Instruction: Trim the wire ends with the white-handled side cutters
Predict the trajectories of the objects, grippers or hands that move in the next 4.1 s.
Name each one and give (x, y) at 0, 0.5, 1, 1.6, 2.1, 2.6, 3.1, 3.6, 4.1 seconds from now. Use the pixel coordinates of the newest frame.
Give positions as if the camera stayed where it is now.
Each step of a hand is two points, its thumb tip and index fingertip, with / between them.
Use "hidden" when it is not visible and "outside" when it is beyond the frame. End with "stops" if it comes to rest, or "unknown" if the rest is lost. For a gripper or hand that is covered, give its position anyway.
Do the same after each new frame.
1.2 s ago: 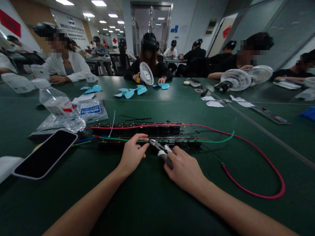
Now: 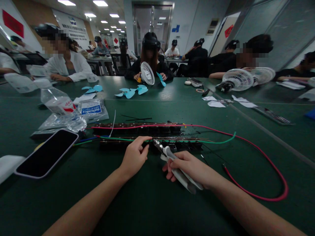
white-handled side cutters: (171, 159) (172, 166) (167, 169) (165, 167) (164, 167) (162, 167) (164, 166) stops
left hand: (148, 146)/(152, 139) (147, 144)/(152, 138) (142, 141)/(148, 136) stops
right hand: (169, 165)/(169, 170) (171, 161)/(181, 172) (171, 164)/(175, 172) (168, 162)/(175, 169) (169, 163)/(175, 169) (164, 164)/(171, 170) (166, 157)/(154, 162) (166, 157)/(154, 163) (165, 159)/(154, 164)

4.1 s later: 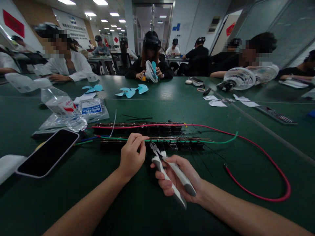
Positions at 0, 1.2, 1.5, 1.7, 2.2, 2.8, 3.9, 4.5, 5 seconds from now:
white-handled side cutters: (166, 167) (164, 168) (163, 167) (166, 167) (167, 167) (167, 166) (168, 162) (173, 154) (175, 150)
left hand: (142, 142)/(149, 138) (142, 142)/(149, 139) (143, 142)/(149, 139) (142, 142)/(149, 139) (147, 144)/(151, 138) (148, 146)/(151, 137) (147, 144)/(151, 139) (154, 151)/(159, 138) (156, 152)/(160, 152)
right hand: (165, 159)/(154, 164) (168, 168)/(152, 165) (171, 163)/(153, 164) (169, 160)/(156, 165) (169, 160)/(158, 165) (169, 159)/(157, 162) (172, 160)/(158, 159) (169, 160)/(167, 153) (171, 160)/(168, 151)

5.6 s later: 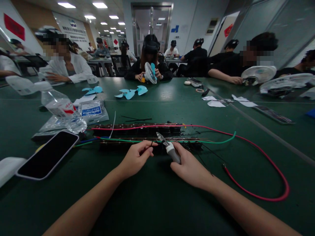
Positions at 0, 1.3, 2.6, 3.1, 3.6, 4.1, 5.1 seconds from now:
white-handled side cutters: (169, 147) (165, 154) stops
left hand: (152, 148)/(157, 144) (152, 151)/(152, 159) (151, 149)/(152, 156) (149, 151)/(151, 158) stops

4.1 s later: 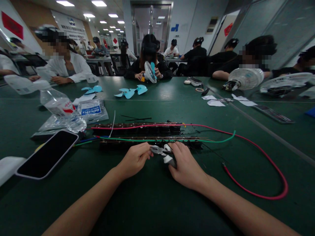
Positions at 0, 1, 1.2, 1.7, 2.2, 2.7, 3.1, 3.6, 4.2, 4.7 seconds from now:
left hand: (149, 150)/(151, 157) (149, 151)/(151, 159) (149, 151)/(151, 158) (149, 152)/(151, 159) (149, 152)/(151, 159) (149, 151)/(151, 159) (150, 152)/(151, 160) (150, 151)/(151, 159) (151, 152)/(153, 160) (155, 156)/(155, 158)
right hand: (172, 163)/(165, 149) (172, 163)/(165, 148) (173, 163)/(166, 149) (173, 163)/(165, 147) (173, 164)/(165, 147) (172, 163)/(166, 148) (172, 163)/(166, 147) (173, 163)/(166, 148) (173, 161)/(167, 150) (173, 162)/(169, 155)

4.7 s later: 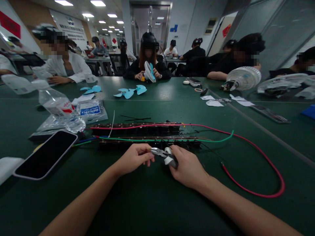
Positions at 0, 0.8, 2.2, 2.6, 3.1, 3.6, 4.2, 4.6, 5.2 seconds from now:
left hand: (154, 155)/(154, 158) (153, 157)/(151, 160) (151, 162)/(150, 161) (152, 163)/(150, 161) (152, 163)/(150, 163) (153, 164)/(150, 163) (153, 164)/(149, 162) (151, 163)/(149, 161) (151, 161)/(149, 160)
right hand: (172, 161)/(168, 154) (173, 163)/(165, 146) (169, 164)/(161, 150) (168, 165)/(161, 150) (169, 165)/(162, 152) (169, 164)/(162, 151) (171, 163)/(164, 153) (169, 162)/(162, 150) (170, 163)/(161, 148)

